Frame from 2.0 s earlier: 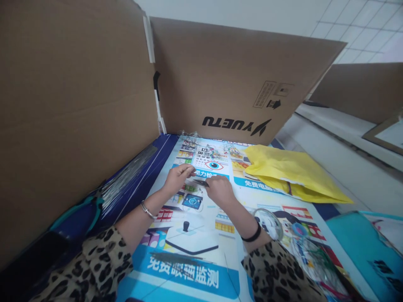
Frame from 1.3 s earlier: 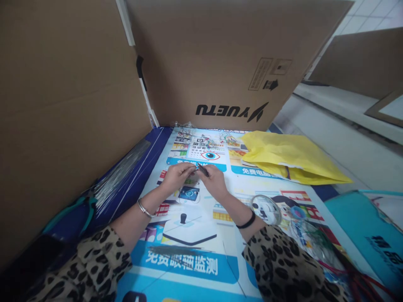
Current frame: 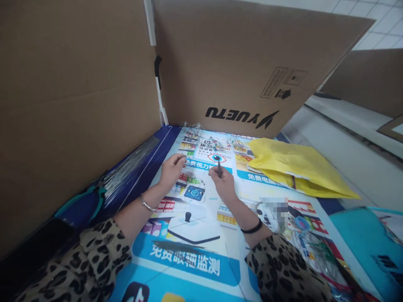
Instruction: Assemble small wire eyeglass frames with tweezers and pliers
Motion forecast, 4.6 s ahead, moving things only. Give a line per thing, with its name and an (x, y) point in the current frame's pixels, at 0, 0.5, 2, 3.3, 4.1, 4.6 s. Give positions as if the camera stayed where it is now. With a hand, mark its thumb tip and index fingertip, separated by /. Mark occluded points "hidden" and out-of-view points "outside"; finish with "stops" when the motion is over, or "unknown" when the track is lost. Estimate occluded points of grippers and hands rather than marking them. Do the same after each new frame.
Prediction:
yellow-handled pliers: (220, 171) (219, 172) (219, 171) (229, 184) stops
small wire eyeglass frame: (198, 167) (199, 171) (202, 190) (205, 203) stops
left hand: (184, 159)/(186, 159) (186, 171)/(192, 168) (188, 184)/(197, 177) (198, 189)/(200, 195) (196, 191)/(201, 194) (195, 194)/(200, 194)
right hand: (211, 171)/(211, 173) (211, 171)/(211, 172) (209, 175)/(211, 176) (219, 185)/(224, 191) stops

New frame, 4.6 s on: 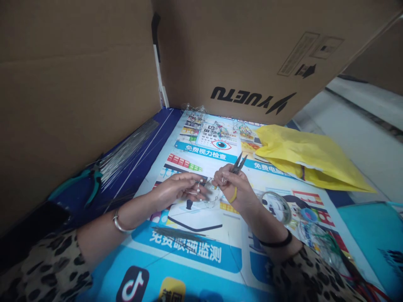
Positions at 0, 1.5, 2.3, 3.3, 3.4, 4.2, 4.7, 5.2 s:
yellow-handled pliers: (235, 171) (235, 172) (233, 171) (240, 167) (240, 168) (238, 178) (236, 179) (233, 180)
left hand: (198, 181)/(203, 181) (200, 183)/(204, 182) (207, 182)/(207, 185) (206, 179)/(200, 180) (206, 176)/(200, 178) (206, 173)/(198, 176) (206, 175)/(199, 178) (207, 176)/(204, 174)
right hand: (224, 173)/(229, 179) (224, 173)/(228, 177) (221, 173)/(224, 177) (226, 167)/(228, 169) (227, 168)/(229, 171) (227, 177)/(228, 179) (226, 180)/(225, 181) (224, 183)/(223, 183)

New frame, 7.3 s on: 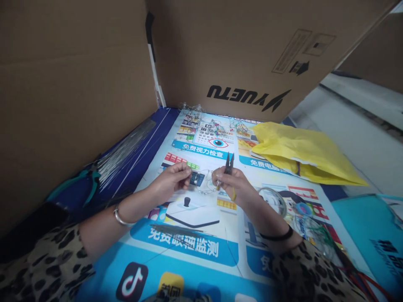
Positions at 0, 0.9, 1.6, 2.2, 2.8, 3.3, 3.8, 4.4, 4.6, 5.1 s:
yellow-handled pliers: (228, 171) (226, 173) (225, 173) (226, 173) (224, 175) (223, 177) (223, 176) (224, 168) (216, 167) (217, 173)
small wire eyeglass frame: (203, 185) (202, 187) (202, 186) (201, 186) (200, 185) (198, 188) (198, 187) (201, 194) stops
left hand: (194, 171)/(190, 175) (195, 177)/(193, 182) (194, 177)/(193, 181) (193, 178)/(192, 180) (191, 175)/(191, 179) (191, 174)/(191, 179) (191, 174)/(190, 181) (198, 181)/(195, 189) stops
right hand: (217, 176)/(219, 177) (215, 175)/(216, 176) (215, 175)/(216, 177) (215, 175)/(216, 176) (215, 176)/(217, 178) (213, 178)/(214, 179) (212, 178)/(214, 181) (212, 170)/(212, 172) (204, 169)/(206, 170) (205, 172)/(206, 174)

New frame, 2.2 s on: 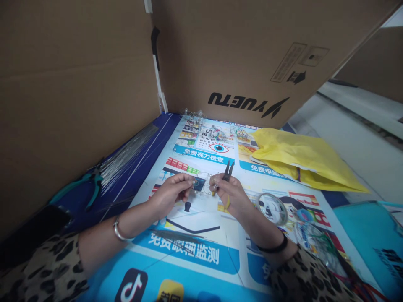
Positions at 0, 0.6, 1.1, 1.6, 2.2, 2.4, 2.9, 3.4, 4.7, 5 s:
yellow-handled pliers: (227, 178) (225, 180) (224, 182) (224, 182) (224, 173) (216, 172) (217, 178) (215, 179) (220, 177) (220, 177)
small wire eyeglass frame: (202, 190) (201, 190) (199, 193) (199, 192) (202, 199) stops
left hand: (194, 183)/(193, 185) (192, 180)/(192, 184) (193, 178)/(192, 184) (192, 178)/(191, 185) (199, 186)/(196, 194) (200, 188)/(196, 194) (200, 189)/(196, 195) (199, 188)/(196, 195) (199, 192)/(198, 193) (201, 196)/(199, 195)
right hand: (215, 180)/(217, 181) (215, 181)/(218, 183) (214, 183)/(215, 184) (213, 183)/(214, 186) (212, 175)/(213, 177) (205, 174)/(206, 175) (206, 177)/(207, 179) (207, 179)/(206, 181) (210, 177)/(211, 179) (210, 176)/(210, 178)

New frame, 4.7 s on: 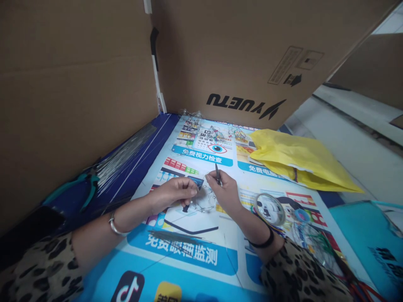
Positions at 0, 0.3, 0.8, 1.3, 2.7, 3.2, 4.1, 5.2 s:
small wire eyeglass frame: (203, 199) (203, 199) (204, 198) (204, 197) (201, 199) (201, 198) (198, 199) (195, 199)

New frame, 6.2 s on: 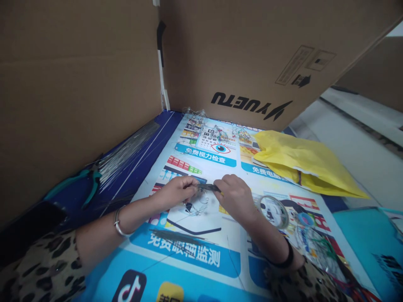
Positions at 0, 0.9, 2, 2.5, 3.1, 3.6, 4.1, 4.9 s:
right hand: (216, 188)/(217, 189) (222, 186)/(224, 189) (220, 193)/(221, 192) (224, 188)/(225, 191) (224, 189)/(225, 192) (225, 190)/(224, 193) (225, 194)/(225, 197) (216, 196)/(220, 197)

